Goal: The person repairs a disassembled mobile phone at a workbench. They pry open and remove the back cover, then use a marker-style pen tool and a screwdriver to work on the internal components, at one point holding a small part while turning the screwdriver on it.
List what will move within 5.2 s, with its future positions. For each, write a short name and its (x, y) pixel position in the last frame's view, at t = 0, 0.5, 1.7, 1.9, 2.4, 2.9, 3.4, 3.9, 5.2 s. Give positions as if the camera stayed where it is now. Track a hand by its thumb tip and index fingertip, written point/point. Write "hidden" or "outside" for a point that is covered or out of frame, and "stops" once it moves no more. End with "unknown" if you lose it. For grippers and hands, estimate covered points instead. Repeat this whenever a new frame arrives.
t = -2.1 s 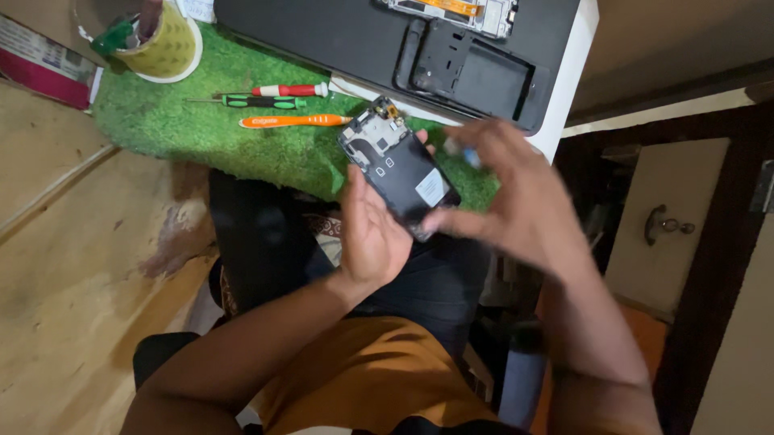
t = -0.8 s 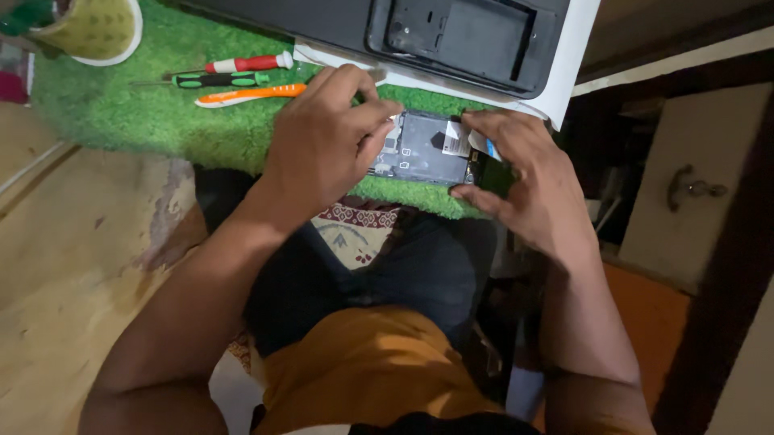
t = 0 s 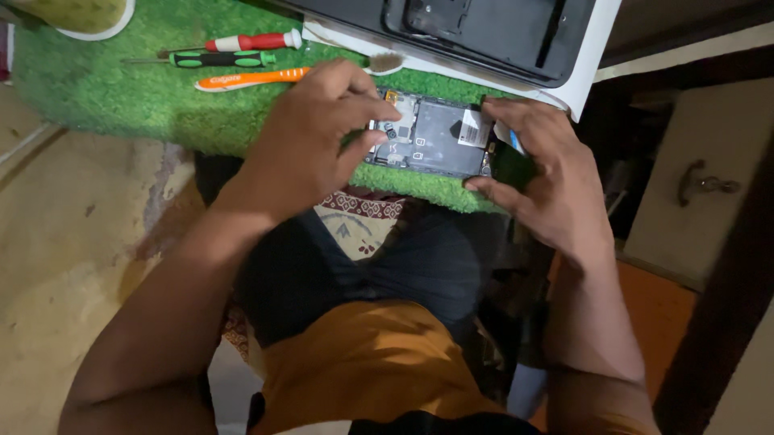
opened black phone with white label: (429, 133) (431, 127) (434, 116) stops
flat metal pry tool with white, yellow and blue grip: (510, 138) (515, 139) (502, 152) (507, 154) (507, 157) (509, 165) (501, 169) (502, 166) (508, 169)
tiny black phone component: hidden hidden (450, 171) (454, 173) (458, 181) (456, 186) (447, 190) (444, 183) (428, 154)
left hand: (382, 139)/(392, 118) (405, 142)/(404, 124) (441, 178)/(441, 155) (442, 183)/(455, 154) (446, 194)/(456, 161) (452, 199)/(462, 162) (452, 199)/(441, 177) (447, 191)/(443, 167) (426, 172)/(428, 145)
right hand: (466, 192)/(486, 106) (462, 185)/(486, 113) (465, 158)/(460, 162) (469, 161)/(466, 163) (472, 165)/(468, 170) (471, 172)/(468, 177) (457, 181)/(461, 184) (463, 179)/(461, 181) (476, 168)/(492, 149)

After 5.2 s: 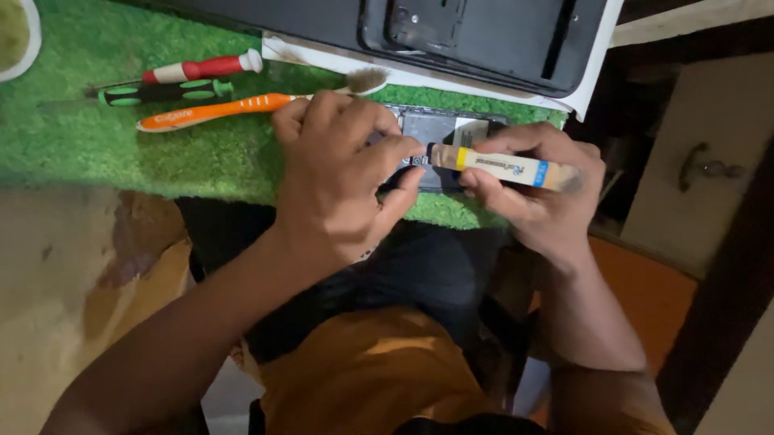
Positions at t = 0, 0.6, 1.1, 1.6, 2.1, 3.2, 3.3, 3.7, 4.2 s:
flat metal pry tool with white, yellow and blue grip: (504, 168) (505, 183) (507, 184) (503, 185) (494, 178) (493, 183) (491, 183) (488, 184) (479, 181)
left hand: (417, 179)/(418, 152) (425, 180)/(420, 161) (427, 179)/(421, 162) (430, 188)/(415, 170) (426, 198)/(420, 180) (410, 209)/(419, 183) (411, 208)/(419, 182) (408, 205)/(420, 183) (402, 207)/(416, 177)
right hand: (470, 168)/(486, 147) (466, 182)/(488, 161) (466, 182)/(494, 168) (466, 180)/(491, 167) (463, 175)/(467, 152) (459, 180)/(463, 160) (457, 181)/(461, 161) (461, 181)/(460, 162) (453, 176)/(451, 161)

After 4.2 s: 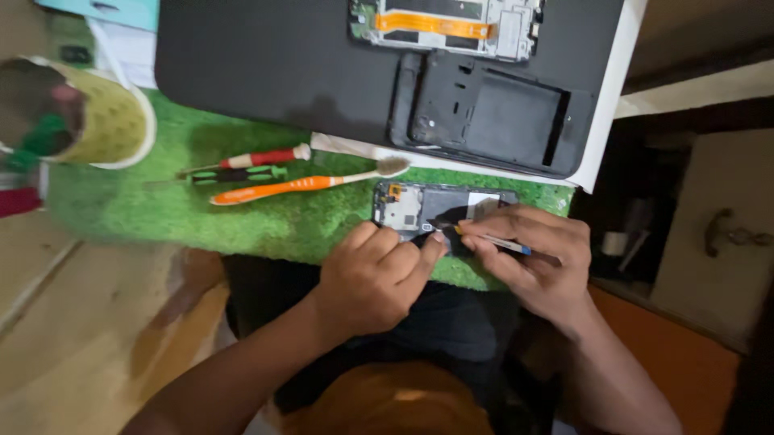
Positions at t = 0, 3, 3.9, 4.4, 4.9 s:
flat metal pry tool with white, yellow and blue grip: (498, 242) (490, 229) (476, 229) (481, 232) (553, 232)
left hand: (425, 264)/(439, 236) outside (421, 251)/(425, 234) (411, 255)/(422, 237) (430, 264)/(425, 243)
right hand: (474, 237)/(472, 223) (462, 226)/(461, 205) (455, 228)/(453, 207) (460, 233)/(455, 213) (541, 266)/(543, 195)

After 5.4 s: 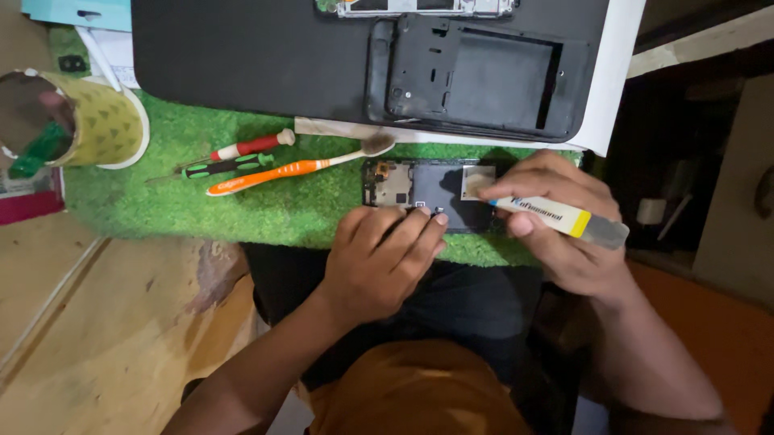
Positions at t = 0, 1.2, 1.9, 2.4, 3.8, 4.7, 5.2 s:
flat metal pry tool with white, yellow and blue grip: (544, 213) (518, 201) (507, 195) (505, 192) (508, 190) (517, 188) (451, 171)
tiny black phone component: (439, 211) (453, 208) (451, 206) (452, 205) (455, 204) stops
left hand: (440, 245)/(443, 221) (440, 266)/(455, 217) (440, 264)/(451, 214) (437, 263)/(451, 210) (437, 261)/(453, 208) (437, 266)/(454, 213) (441, 259)/(456, 211)
right hand: (510, 214)/(494, 186) (492, 204)/(484, 191) (481, 205)/(486, 188) (479, 205)/(480, 185) (481, 200)/(486, 180) (486, 202)/(492, 182) (458, 188)/(462, 159)

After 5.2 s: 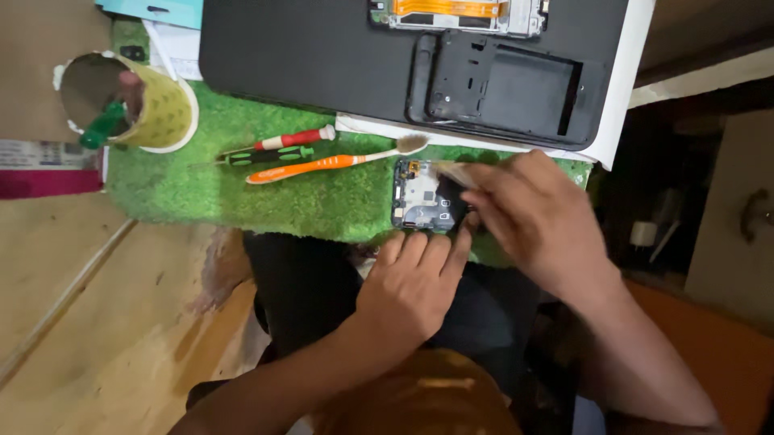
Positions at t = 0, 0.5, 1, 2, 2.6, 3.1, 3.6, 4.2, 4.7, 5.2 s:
flat metal pry tool with white, yellow and blue grip: (466, 181) (438, 178) (404, 174) stops
red and white screwdriver: (287, 139) (276, 141) (547, 154) (543, 195) stops
left hand: (449, 267)/(467, 221) (451, 269)/(458, 245) (453, 258)/(480, 211) (457, 276)/(468, 219) (456, 275)/(466, 218) stops
right hand: (469, 198)/(475, 171) (322, 146)/(300, 122) (591, 124)/(573, 137) (539, 197)/(572, 183) (534, 195)/(565, 178) (530, 196)/(562, 179) (529, 197)/(558, 180) stops

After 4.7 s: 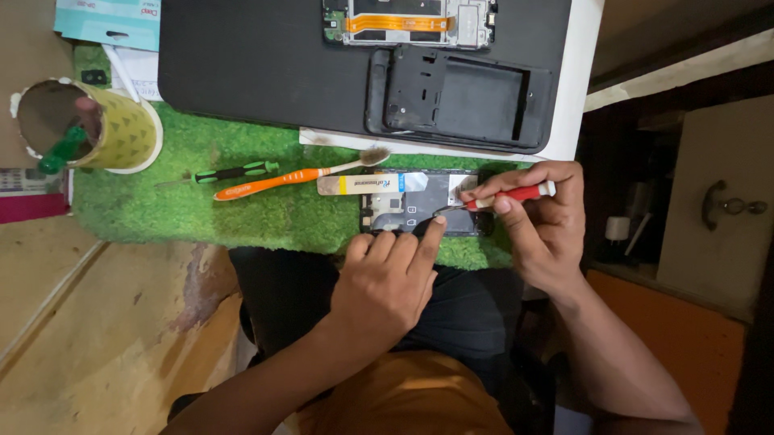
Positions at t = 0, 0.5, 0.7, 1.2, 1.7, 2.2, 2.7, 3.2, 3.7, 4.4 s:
red and white screwdriver: (505, 197) (506, 197) (506, 197) (507, 203) (500, 210) (502, 210) (503, 210) (508, 206) (514, 202) (533, 194)
left hand: (436, 274)/(439, 219) (434, 272)/(438, 219) (433, 273)/(438, 219) (418, 272)/(436, 221) (419, 273)/(435, 219) (416, 268)/(432, 216) (416, 270)/(433, 219) (427, 271)/(438, 221) (414, 254)/(415, 245) (445, 240)/(447, 222)
right hand: (502, 198)/(526, 179) (502, 197)/(525, 180) (501, 196)/(526, 180) (506, 201)/(530, 187) (497, 212)/(521, 196) (496, 212)/(524, 197) (500, 210)/(524, 197) (504, 210)/(533, 193) (512, 201)/(542, 187) (532, 192)/(562, 174)

